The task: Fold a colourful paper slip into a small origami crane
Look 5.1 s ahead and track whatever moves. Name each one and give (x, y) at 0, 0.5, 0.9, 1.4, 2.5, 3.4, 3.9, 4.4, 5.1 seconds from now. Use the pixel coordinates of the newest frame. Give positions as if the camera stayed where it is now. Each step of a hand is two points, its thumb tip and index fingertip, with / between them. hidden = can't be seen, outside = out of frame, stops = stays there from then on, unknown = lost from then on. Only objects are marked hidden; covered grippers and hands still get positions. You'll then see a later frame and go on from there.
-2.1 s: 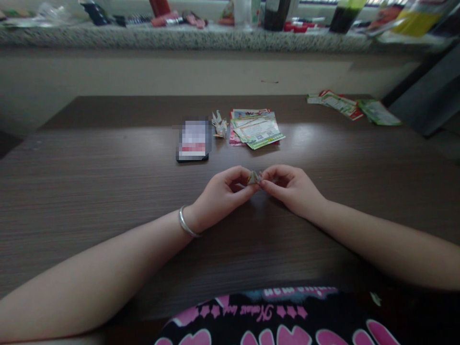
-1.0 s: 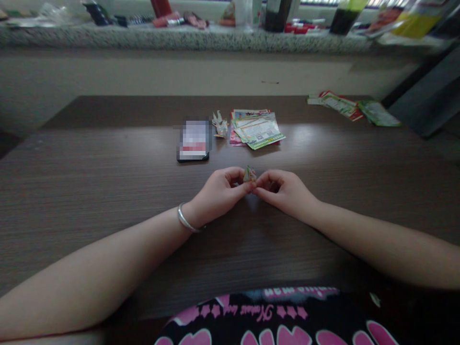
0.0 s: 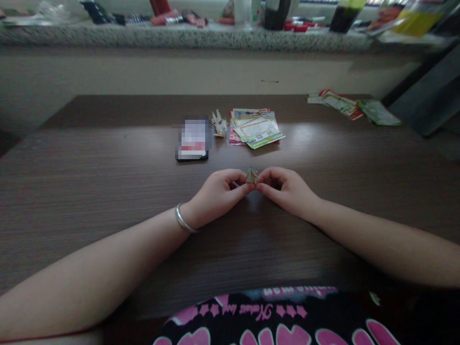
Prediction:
left hand: (254, 186)/(251, 191) (256, 185)/(256, 185) (255, 186)/(255, 181) (253, 185)/(250, 187) (255, 184)/(252, 176) (253, 185)/(250, 185) (255, 187)/(253, 188) (254, 185)/(256, 185) (256, 190)/(254, 183)
right hand: (256, 188)/(256, 188) (260, 182)/(260, 182) (259, 180)/(264, 180) (257, 186)/(260, 184) (259, 185)/(256, 177) (257, 188)/(257, 184) (258, 191)/(259, 190) (257, 192)/(258, 191) (259, 187)/(259, 187)

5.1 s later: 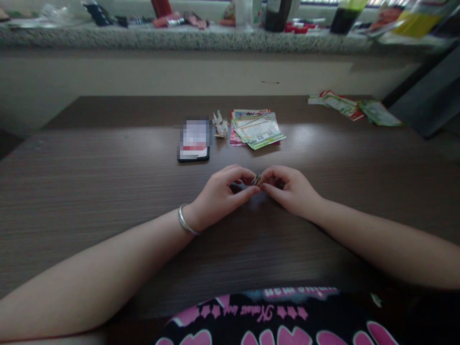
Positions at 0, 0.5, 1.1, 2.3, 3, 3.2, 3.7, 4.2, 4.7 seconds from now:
left hand: (258, 190)/(256, 184) (259, 191)/(261, 170) (256, 188)/(259, 175) (255, 188)/(255, 181) (254, 188)/(256, 185) (252, 189)/(256, 185) (253, 191)/(253, 191) (257, 185)/(253, 182) (255, 180)/(249, 188)

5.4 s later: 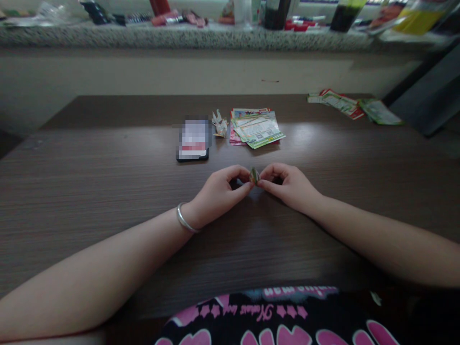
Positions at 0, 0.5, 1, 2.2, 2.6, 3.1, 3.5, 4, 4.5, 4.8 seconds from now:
small folded colourful paper slip: (254, 176) (256, 176) (257, 177) (256, 176) (257, 178) (254, 176) (254, 178) (256, 180) (256, 183) (254, 188)
left hand: (254, 185)/(253, 183) (256, 187)/(254, 184) (257, 189)/(253, 182) (255, 185)/(255, 172) (258, 189)/(256, 175) (252, 182)/(251, 176) (251, 184)/(250, 180) (256, 185)/(254, 180) (258, 187)/(255, 187) (257, 183)/(255, 187)

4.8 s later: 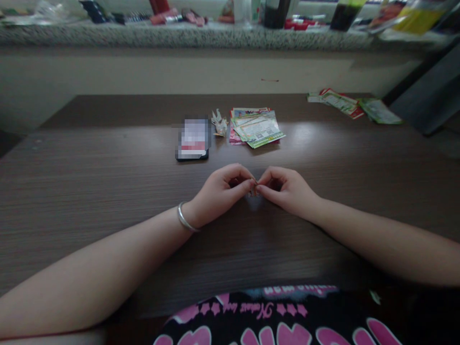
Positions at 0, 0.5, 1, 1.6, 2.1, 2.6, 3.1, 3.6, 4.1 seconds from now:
left hand: (257, 183)/(254, 187) (259, 187)/(258, 174) (259, 187)/(256, 169) (260, 188)/(258, 184) (259, 189)/(255, 194) (259, 192)/(255, 199) (261, 197)/(253, 200) (262, 196)/(257, 199) (260, 191)/(255, 194)
right hand: (255, 189)/(259, 191) (258, 183)/(258, 181) (255, 184)/(260, 180) (258, 188)/(260, 182) (259, 186)/(257, 181) (259, 192)/(260, 190) (265, 192)/(265, 192) (266, 191)/(265, 193) (266, 188)/(263, 189)

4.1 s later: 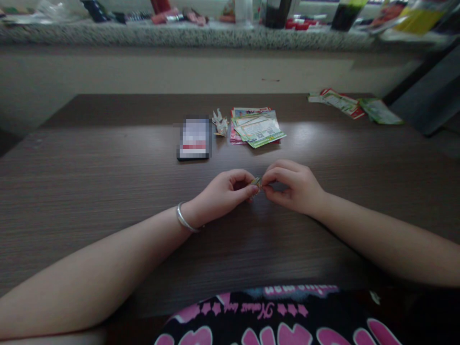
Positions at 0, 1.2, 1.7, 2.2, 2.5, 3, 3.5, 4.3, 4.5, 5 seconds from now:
small folded colourful paper slip: (256, 185) (253, 182) (252, 181) (251, 180) (252, 181) (253, 182) (253, 181) (249, 179) stops
left hand: (261, 190)/(256, 193) (260, 185)/(254, 192) (259, 185)/(252, 190) (259, 187)/(250, 191) (259, 186)/(252, 191) (259, 186)/(253, 190) (259, 187)/(252, 191) (256, 185)/(251, 191) (255, 181)/(251, 185) (257, 180)/(249, 180)
right hand: (267, 187)/(264, 188) (262, 186)/(262, 188) (260, 189)/(262, 190) (259, 190)/(263, 192) (261, 187)/(263, 189) (263, 185)/(263, 189) (262, 189)/(264, 192) (260, 191)/(262, 191) (260, 189)/(261, 188) (256, 190)/(256, 186)

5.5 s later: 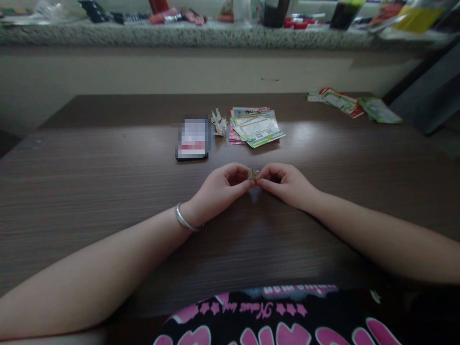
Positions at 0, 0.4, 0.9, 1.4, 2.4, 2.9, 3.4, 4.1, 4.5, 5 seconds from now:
small folded colourful paper slip: (253, 175) (253, 178) (254, 181) (252, 183) (257, 186) (256, 185) (258, 191) (258, 192) (256, 189) (255, 183)
left hand: (257, 184)/(253, 180) (256, 185)/(252, 186) (257, 189)/(254, 188) (256, 190)/(246, 196) (258, 193)/(252, 199) (259, 193)/(253, 193) (261, 199)/(256, 200) (260, 198)/(254, 202) (259, 195)/(253, 199) (257, 187)/(249, 182)

